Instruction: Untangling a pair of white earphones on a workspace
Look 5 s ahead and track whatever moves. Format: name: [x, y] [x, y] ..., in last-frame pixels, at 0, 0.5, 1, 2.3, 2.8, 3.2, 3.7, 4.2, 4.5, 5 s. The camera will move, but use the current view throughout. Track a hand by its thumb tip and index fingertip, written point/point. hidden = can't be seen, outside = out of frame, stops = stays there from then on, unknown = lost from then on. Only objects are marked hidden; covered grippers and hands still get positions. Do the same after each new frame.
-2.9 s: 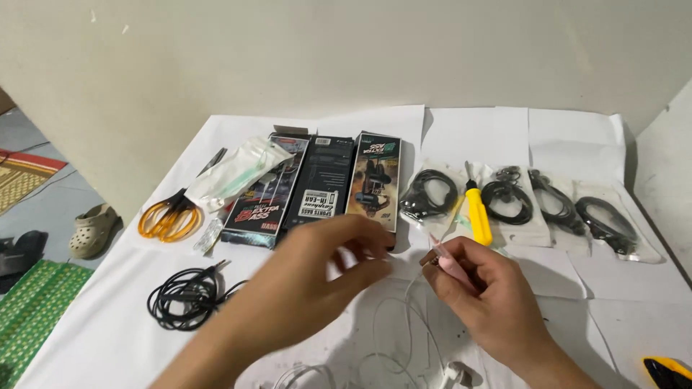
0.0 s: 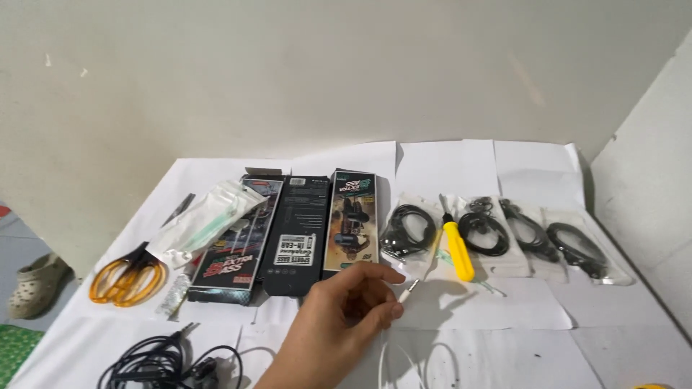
white wired earphones: [385, 337] [386, 333] [394, 333] [394, 293] [393, 289] [391, 280] [386, 290] [391, 354] [389, 348] [394, 350]
pink tweezers: hidden [542, 289] [421, 299] [402, 303] [419, 294] [419, 289] [413, 296] [414, 298] [412, 297] [415, 292]
left hand: [399, 315]/[402, 288] [387, 307]/[399, 278] [391, 312]/[396, 272] [381, 300]/[395, 277] [389, 301]/[396, 266] [387, 298]/[393, 259] [384, 300]/[389, 271] [385, 307]/[392, 278] stops

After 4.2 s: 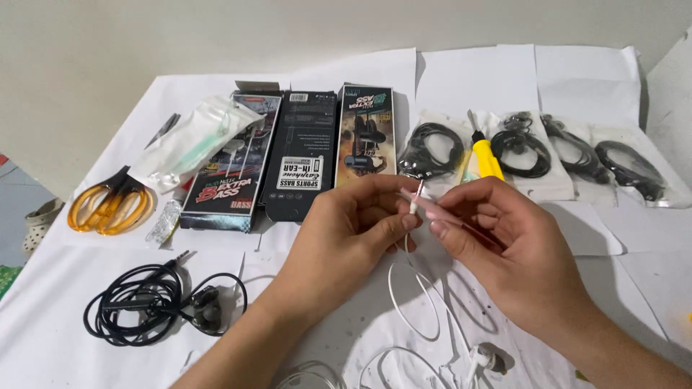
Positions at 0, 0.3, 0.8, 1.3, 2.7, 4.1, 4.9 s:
white wired earphones: [416, 279] [414, 272] [421, 275] [427, 286] [421, 282] [429, 274] [431, 272]
pink tweezers: [446, 217] [444, 215] [447, 209] [444, 221] [453, 243] [451, 242] [434, 218]
left hand: [412, 224]/[420, 192] [411, 223]/[421, 190] [409, 225]/[418, 190] [410, 227]/[421, 193] [410, 228]/[420, 205] [396, 205]/[397, 204] [429, 244]/[433, 222]
right hand: [442, 239]/[441, 211] [441, 237]/[441, 210] [446, 232]/[448, 208] [446, 243]/[446, 216] [432, 258]/[435, 219] [427, 262]/[414, 245] [445, 236]/[437, 215]

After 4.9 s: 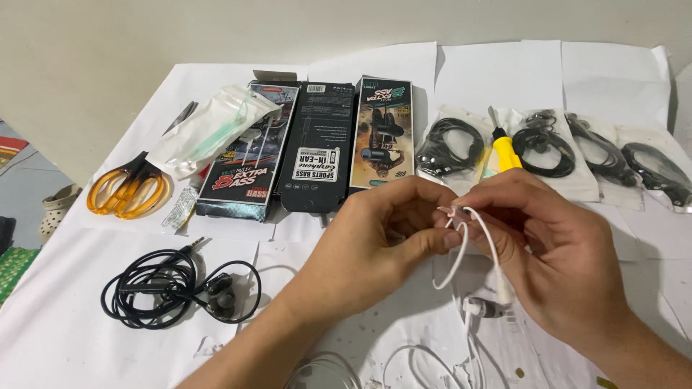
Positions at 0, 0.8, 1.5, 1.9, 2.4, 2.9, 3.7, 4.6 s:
white wired earphones: [456, 270] [448, 294] [457, 292] [456, 277] [433, 290] [438, 301] [435, 294] [441, 275]
pink tweezers: [460, 214] [587, 170] [495, 202] [563, 154] [652, 131] [601, 165] [481, 244] [482, 207]
left hand: [456, 241]/[460, 218] [433, 208]/[445, 205] [458, 229]/[463, 171] [443, 225]/[462, 220] [429, 211]/[448, 215] [449, 236]/[448, 242] [447, 224]/[447, 240] [423, 194]/[426, 167]
right hand: [471, 234]/[462, 211] [596, 150]/[591, 138] [493, 213]/[496, 190] [570, 167]/[572, 144] [639, 137]/[625, 137] unknown

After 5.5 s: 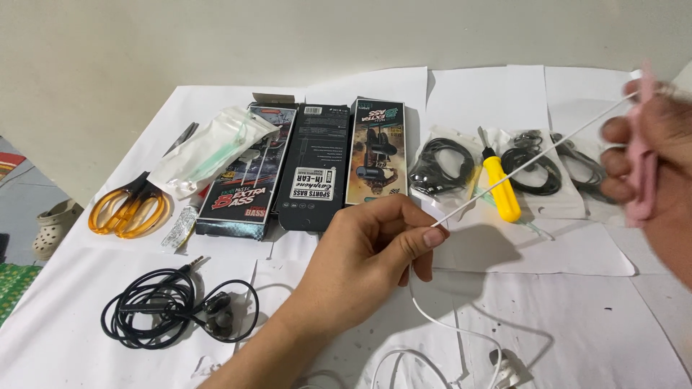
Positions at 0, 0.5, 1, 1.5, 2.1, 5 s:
white wired earphones: [416, 300] [419, 302] [420, 305] [423, 304] [432, 301] [441, 335]
pink tweezers: [642, 146] [655, 208] [649, 226] [640, 248] [480, 268] hidden
left hand: [439, 238]/[440, 249] [443, 241]/[446, 245] [443, 243]/[439, 254] [442, 241]/[442, 250] [441, 243]/[440, 250] [449, 252]/[455, 251]
right hand: [654, 105]/[634, 87] [646, 199]/[596, 180] unknown

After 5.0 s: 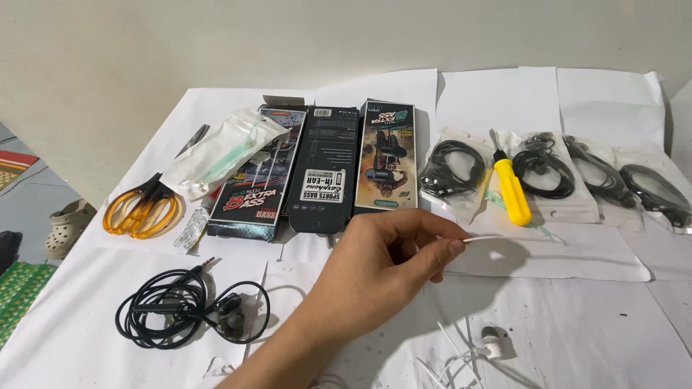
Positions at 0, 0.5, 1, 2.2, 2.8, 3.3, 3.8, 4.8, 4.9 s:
white wired earphones: [449, 335] [461, 312] [459, 319] [454, 305] [441, 314] [453, 321] [467, 381] [453, 331] [454, 332]
pink tweezers: hidden [562, 246] [501, 265] [493, 264] [573, 214] [485, 246] [481, 264] [580, 243] [600, 235]
left hand: [457, 251]/[464, 250] [445, 235]/[455, 233] [448, 236]/[456, 234] [453, 244]/[457, 241] [445, 235]/[450, 234] [447, 237]/[453, 231] [453, 252]/[457, 248] [452, 252]/[454, 256] [451, 249]/[453, 254]

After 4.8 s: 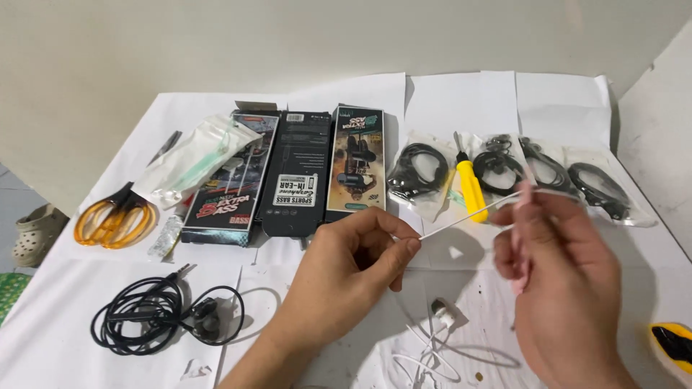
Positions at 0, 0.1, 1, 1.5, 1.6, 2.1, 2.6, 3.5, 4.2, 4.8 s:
pink tweezers: [523, 238] [540, 231] [451, 251] [416, 266] [425, 257] [525, 229] [458, 232] [501, 217] [436, 253] [443, 243]
left hand: [413, 249]/[416, 253] [413, 247]/[415, 251] [418, 249]/[420, 247] [401, 237]/[403, 230] [407, 249]/[412, 241] [417, 254]/[424, 249] [420, 258]/[426, 242] [413, 249]/[420, 247] [421, 253]/[426, 250] [416, 247]/[422, 241]
right hand: [527, 218]/[511, 200] [548, 211]/[536, 194] [454, 259]/[445, 226] [427, 272]/[421, 221] [431, 270]/[421, 218] [519, 215]/[508, 198] [462, 247]/[451, 217] [493, 229]/[486, 199] [438, 264]/[419, 229] [454, 256]/[445, 214]

